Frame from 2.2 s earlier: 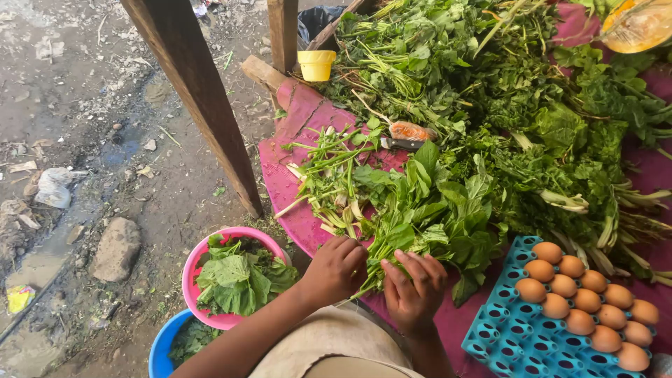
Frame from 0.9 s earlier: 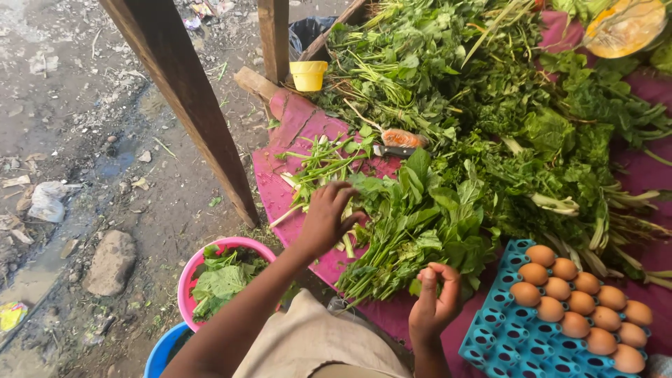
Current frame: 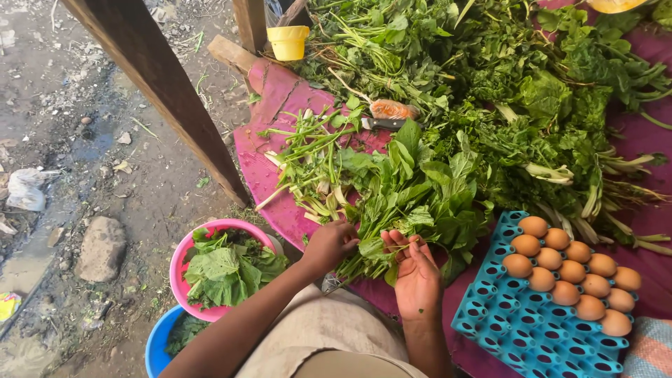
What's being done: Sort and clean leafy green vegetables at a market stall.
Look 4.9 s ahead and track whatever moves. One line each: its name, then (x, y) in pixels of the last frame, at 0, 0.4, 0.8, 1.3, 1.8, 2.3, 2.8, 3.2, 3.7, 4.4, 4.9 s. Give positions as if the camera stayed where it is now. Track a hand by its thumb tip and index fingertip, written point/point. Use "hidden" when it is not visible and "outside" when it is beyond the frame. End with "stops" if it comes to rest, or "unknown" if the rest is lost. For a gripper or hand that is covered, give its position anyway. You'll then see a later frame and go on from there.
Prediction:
leafy green stalk: hidden hidden hidden (387, 207) (384, 217) (400, 199) (409, 217) (404, 208) (386, 226) (365, 230) (308, 181)
left hand: (357, 243)/(354, 239) (361, 244)/(356, 240) (366, 249)/(357, 238) (357, 226)/(353, 215) (350, 243)/(359, 224) (334, 237)/(328, 215) (342, 256)/(337, 243) (316, 258)/(328, 249) (311, 269)/(323, 256) (311, 261)/(308, 258) (288, 209)/(281, 204)
right hand: (415, 246)/(411, 240) (433, 246)/(429, 241) (379, 245)/(382, 233) (390, 248)/(392, 239) (371, 231)/(377, 226) (409, 229)/(422, 218) (418, 223)/(420, 225) (422, 223)/(421, 208) (435, 207)/(427, 202) (401, 217)/(404, 209) (519, 236)/(500, 238)

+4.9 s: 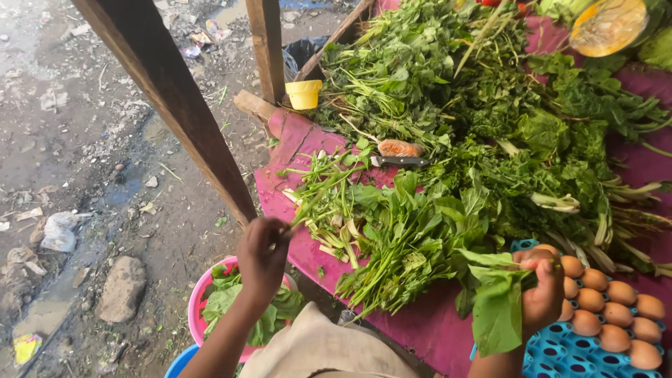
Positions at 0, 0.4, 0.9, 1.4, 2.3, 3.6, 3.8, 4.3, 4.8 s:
leafy green stalk: hidden hidden hidden (414, 222) (427, 214) (432, 235) (424, 232) (386, 228) (378, 253)
handful of plucked green leaves: (498, 299) (486, 328) (437, 316) (422, 316) (379, 309) (402, 278) (401, 277) (414, 290) (391, 272)
left hand: (291, 235)/(284, 230) (349, 239)/(345, 225) (381, 272)/(373, 263) (374, 247)/(373, 245) (369, 249)/(371, 249) (360, 275)/(361, 276) (362, 273)/(364, 274) (336, 265)/(337, 266) (352, 278)/(348, 275)
right hand: (513, 255)/(495, 258) (518, 280)/(499, 287) (433, 274)/(436, 269) (415, 272)/(417, 265) (385, 258)/(389, 258) (410, 245)/(409, 237) (416, 240)/(418, 236) (417, 248)/(427, 250) (409, 234)/(406, 229)

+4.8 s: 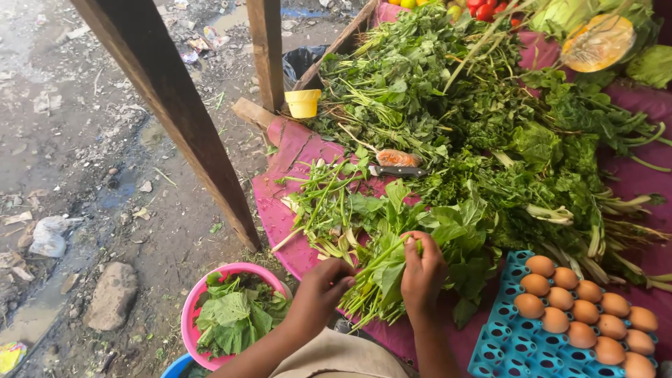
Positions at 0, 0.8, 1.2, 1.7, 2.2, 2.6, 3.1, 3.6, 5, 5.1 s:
leafy green stalk: (380, 258) (339, 200) hidden hidden hidden hidden hidden hidden hidden hidden
leafy green stalk: hidden hidden hidden (392, 257) (390, 209) (398, 204) (413, 246) (394, 257) (370, 258) (351, 221)
handful of plucked green leaves: (393, 277) (467, 321) (464, 311) (422, 339) (424, 340) (409, 321) (431, 305) (404, 299) (404, 290) (407, 295)
left hand: (354, 282)/(350, 279) (343, 224)/(335, 209) (377, 287)/(368, 284) (373, 282)/(378, 272) (368, 257)/(372, 248) (376, 250)/(377, 244) (368, 274)/(372, 264) (363, 283)/(370, 269) (349, 260)/(348, 254) (353, 230)/(352, 223)
right hand: (410, 240)/(408, 236) (497, 283)/(479, 284) (475, 277)/(475, 274) (392, 295)/(391, 275) (396, 298)/(396, 276) (396, 273)/(400, 262) (438, 267)/(447, 270) (410, 252)/(413, 249) (424, 250)/(417, 250) (434, 252)/(427, 254)

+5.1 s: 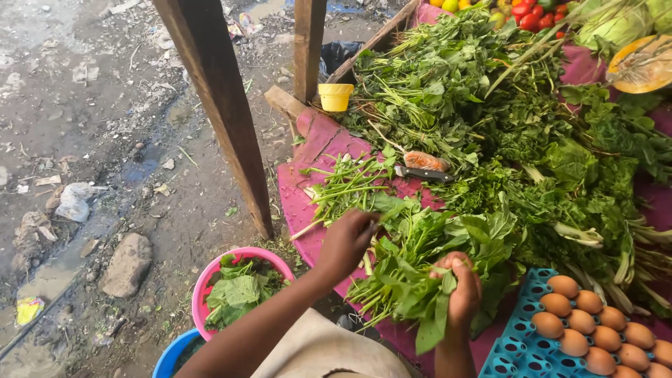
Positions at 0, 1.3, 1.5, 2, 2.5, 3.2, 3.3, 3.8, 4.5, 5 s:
handful of plucked green leaves: (426, 299) (239, 279) stops
small bunch of leafy stalks: hidden hidden hidden hidden (403, 249) (404, 247) (417, 250) (450, 246) (389, 245) (377, 250)
left hand: (377, 227)/(376, 220) (222, 269)/(221, 270) (245, 265)/(244, 265) (373, 298)/(372, 289) (374, 285)/(373, 273) (352, 262)/(358, 254) (355, 260)/(360, 255) (407, 248)/(404, 237) (392, 203)/(403, 214) (377, 204)/(385, 217)
right hand: (457, 261)/(449, 261) (288, 275)/(292, 281) (282, 281)/(279, 280) (400, 299)/(402, 283) (394, 293)/(393, 283) (386, 283)/(385, 271) (399, 282)/(401, 270) (481, 245)/(490, 237) (412, 279)/(416, 269) (392, 261)/(396, 255)

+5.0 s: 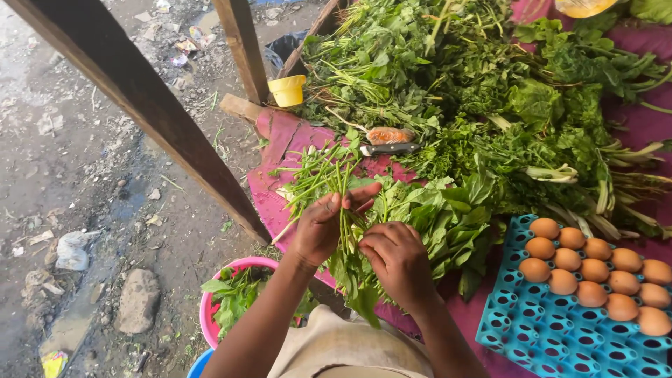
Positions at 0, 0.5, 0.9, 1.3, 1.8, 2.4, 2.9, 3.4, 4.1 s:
small bunch of leafy stalks: (349, 239) (337, 242) (314, 243) (316, 249) (324, 244) (318, 246) (325, 241) (333, 239) (345, 262)
left hand: (335, 194)/(346, 206) (324, 195)/(347, 201) (282, 189)/(290, 204) (281, 195)/(290, 212) (304, 202)/(320, 224) (292, 187)/(302, 205) (324, 207)/(333, 204) (334, 211)/(329, 209) (342, 212)/(340, 223)
right hand: (364, 247)/(366, 241) (352, 261)/(355, 253) (386, 293)/(393, 288) (370, 228)/(370, 211) (335, 242)/(333, 233) (336, 255)/(339, 257) (323, 253)/(335, 237) (338, 244)/(341, 237) (343, 257)/(348, 259)

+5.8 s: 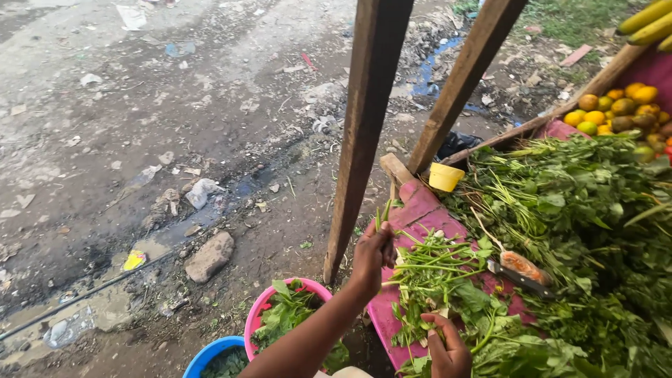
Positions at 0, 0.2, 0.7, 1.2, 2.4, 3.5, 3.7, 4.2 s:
leafy green stalk: hidden hidden hidden hidden hidden (450, 320) (441, 320) (436, 312)
left hand: (385, 224)/(389, 235) (380, 230)/(386, 232) (474, 299)/(469, 279) (451, 310)/(449, 336) (286, 284)/(265, 278) (399, 344)/(402, 332) (408, 333)/(410, 324) (409, 306)/(405, 280)

